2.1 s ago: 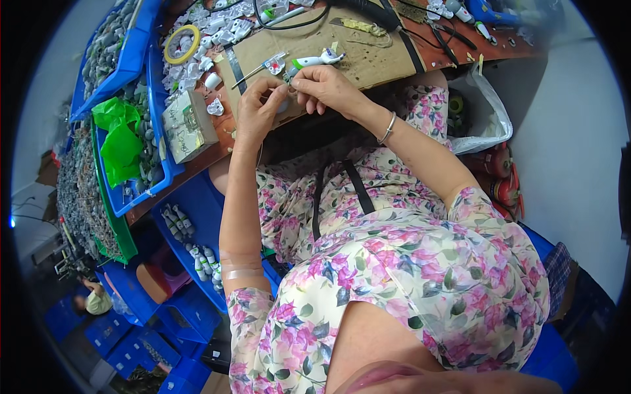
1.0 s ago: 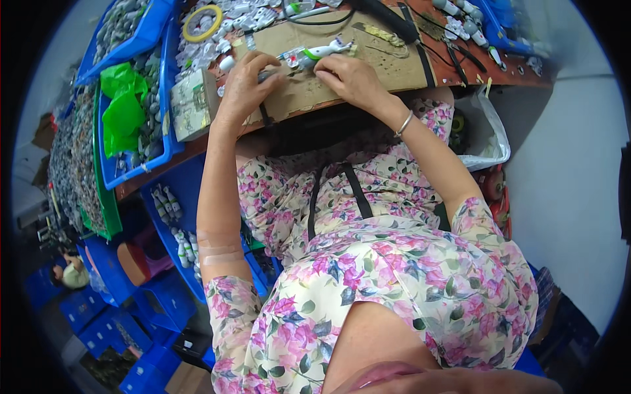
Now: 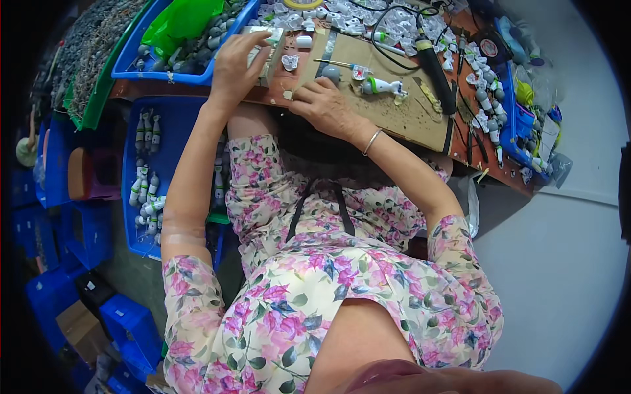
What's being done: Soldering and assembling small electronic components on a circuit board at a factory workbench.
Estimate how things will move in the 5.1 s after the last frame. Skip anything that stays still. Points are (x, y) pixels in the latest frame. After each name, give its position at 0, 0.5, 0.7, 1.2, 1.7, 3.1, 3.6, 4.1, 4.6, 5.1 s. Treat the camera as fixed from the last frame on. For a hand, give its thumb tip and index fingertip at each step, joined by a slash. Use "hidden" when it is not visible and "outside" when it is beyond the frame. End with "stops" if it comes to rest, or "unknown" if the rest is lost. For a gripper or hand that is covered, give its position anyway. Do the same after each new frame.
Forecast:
white plastic cover with red button: (360, 73) (360, 73) (360, 73) (360, 73) (360, 73) (360, 73) (360, 73) (350, 75) (357, 52) (360, 47)
left hand: (269, 49)/(272, 34) (257, 52)/(260, 41) (264, 51)/(266, 39) (268, 49)/(271, 42) (267, 47)/(270, 43) (260, 48)/(265, 43) (330, 79)/(339, 72) (338, 93)/(341, 85) (341, 93)/(344, 85) (335, 102)/(339, 97)
right hand: (298, 110)/(290, 105) (285, 50)/(287, 51) (283, 48)/(285, 49) (281, 49)/(284, 56) (280, 46)/(287, 41) (320, 117)/(315, 116) (374, 97)/(373, 88) (351, 68)/(352, 64) (354, 45)/(359, 41) (264, 48)/(274, 50)

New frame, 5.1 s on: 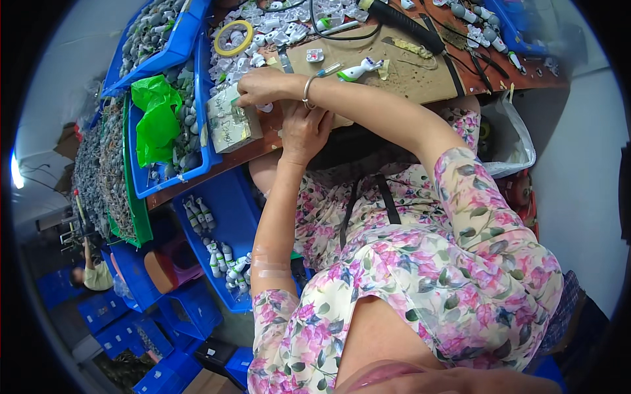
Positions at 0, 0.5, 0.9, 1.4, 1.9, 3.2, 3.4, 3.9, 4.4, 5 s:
grey round part with wired circuit board: hidden (302, 88) hidden hidden hidden hidden hidden hidden hidden (296, 101)
white and green housing with grey tip: (355, 72) (355, 72) (355, 72) (356, 77) (354, 80) (353, 78) (351, 82) (351, 82) (308, 56) (271, 75)
black electric screwdriver: (404, 25) (404, 25) (404, 25) (382, 2) (370, 12) (374, 4) outside (381, 15) (405, 29) (405, 29)
left hand: (328, 111)/(328, 104) (319, 110)/(316, 100) (324, 104)/(316, 81) (347, 91)/(339, 75) (349, 94)/(342, 79) (346, 80)/(336, 70) (324, 65)/(320, 65) (308, 59)/(303, 50) (311, 64)/(306, 58) (255, 73)/(269, 62)
right hand: (238, 104)/(249, 97) (307, 65)/(306, 58) (320, 50)/(319, 38) (375, 12)/outside (343, 3)/outside outside outside (372, 28)/(379, 4) (358, 40)/(359, 29) (281, 86)/(263, 58)

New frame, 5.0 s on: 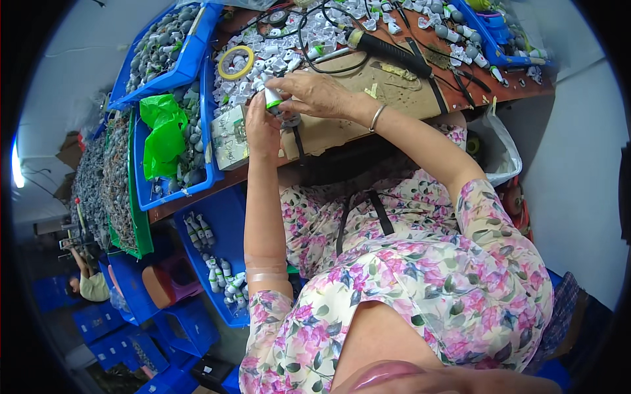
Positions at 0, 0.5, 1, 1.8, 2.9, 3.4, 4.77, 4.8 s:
white and green housing with grey tip: (271, 98) (279, 109) (265, 105) (274, 106) (289, 108) (341, 97) (352, 97) (352, 97)
left hand: (257, 96)/(270, 86) (269, 98)/(280, 97) (253, 105)/(269, 97) (261, 97)/(276, 96) (277, 88)/(289, 86) (334, 94)/(333, 88) (326, 109)/(323, 106) (326, 109)/(323, 106)
right hand: (280, 108)/(265, 82) (278, 115)/(274, 101) (292, 64)/(285, 58) (282, 88)/(266, 80) (295, 106)/(288, 84) (351, 103)/(349, 83) (353, 105)/(350, 90) (353, 104)/(351, 90)

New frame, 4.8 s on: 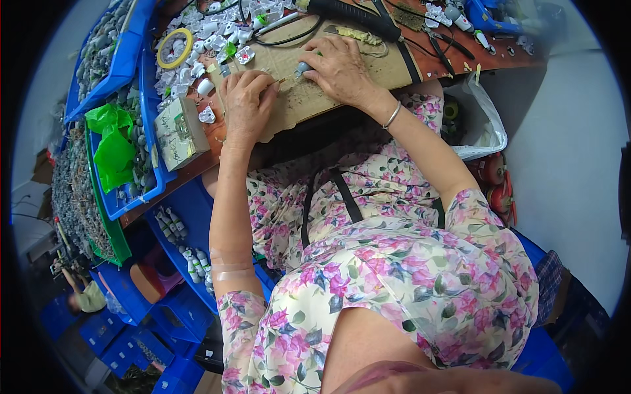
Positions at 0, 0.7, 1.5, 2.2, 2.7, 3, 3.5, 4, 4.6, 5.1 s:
grey round part with wired circuit board: hidden (250, 93) (261, 104) (254, 101) (250, 100) (247, 99) (242, 93) (249, 93) (254, 93) (241, 92)
white and green housing with grey tip: (304, 69) (318, 52) (317, 54) (317, 54) (317, 54) (317, 54) (317, 54) (317, 54) (317, 54) (304, 61)
left hand: (274, 86)/(271, 83) (258, 103)/(242, 82) (268, 108)/(254, 89) (203, 133)/(193, 125) (193, 130)/(186, 118) (190, 132)/(184, 121) (251, 94)/(235, 80) (246, 128)/(245, 123) (242, 110)/(237, 104) (230, 112)/(226, 112)
right hand: (306, 76)/(302, 61) (315, 67)/(309, 51) (219, 83)/(224, 80) (200, 103)/(204, 98) (196, 104)/(203, 105) (211, 47)/(215, 42) (259, 69)/(259, 59) (194, 108)/(201, 97) (191, 103)/(200, 98) (306, 71)/(304, 52)

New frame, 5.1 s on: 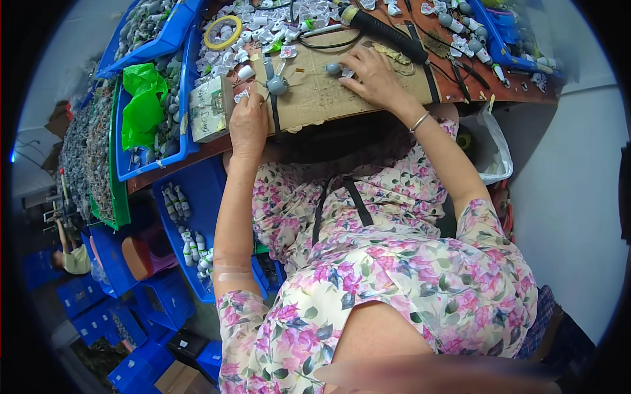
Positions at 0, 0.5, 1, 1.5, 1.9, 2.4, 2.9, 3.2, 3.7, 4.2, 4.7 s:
grey round part with wired circuit board: (277, 86) (274, 90) (280, 84) hidden hidden hidden (319, 90) (312, 93) stops
white and green housing with grey tip: (339, 69) (326, 69) (334, 64) (342, 59) stops
grey and black soldering iron: hidden hidden hidden hidden hidden (496, 73) (409, 106) (396, 118) (373, 113) stops
left hand: (262, 103)/(259, 102) (254, 115)/(248, 120) (265, 90)/(256, 87) (303, 89)/(298, 74) (309, 82)/(301, 63) (311, 98)/(308, 96) (319, 100)/(316, 94) (318, 97)/(320, 83) (319, 99)/(321, 79) stops
right hand: (339, 79)/(340, 61) (321, 75)/(320, 63) (339, 75)/(329, 65) outside outside (473, 45)/(474, 37) (419, 137)/(417, 121) (411, 144)/(409, 126) (391, 134)/(384, 115) stops

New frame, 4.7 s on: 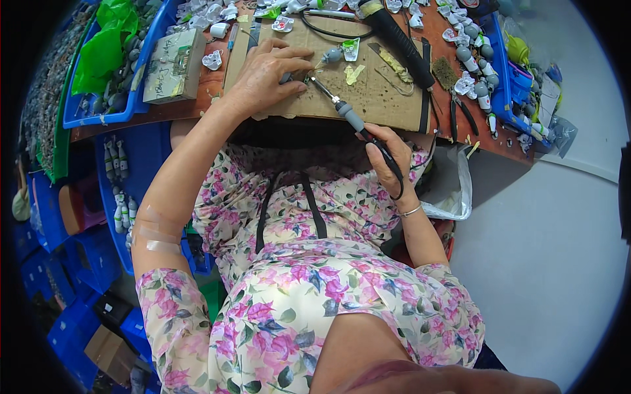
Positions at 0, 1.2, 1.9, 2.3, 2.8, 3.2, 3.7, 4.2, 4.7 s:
grey and black soldering iron: (353, 118) (356, 114) (373, 124) (357, 132) (354, 129) stops
left hand: (297, 87)/(310, 63) (299, 86)/(314, 58) (293, 84)/(300, 75) stops
right hand: (368, 146)/(366, 125) (373, 140)/(370, 120) (379, 158)/(384, 135) (364, 165)/(365, 144) (365, 152)/(363, 136) (364, 148)/(361, 134) (367, 144)/(362, 130) stops

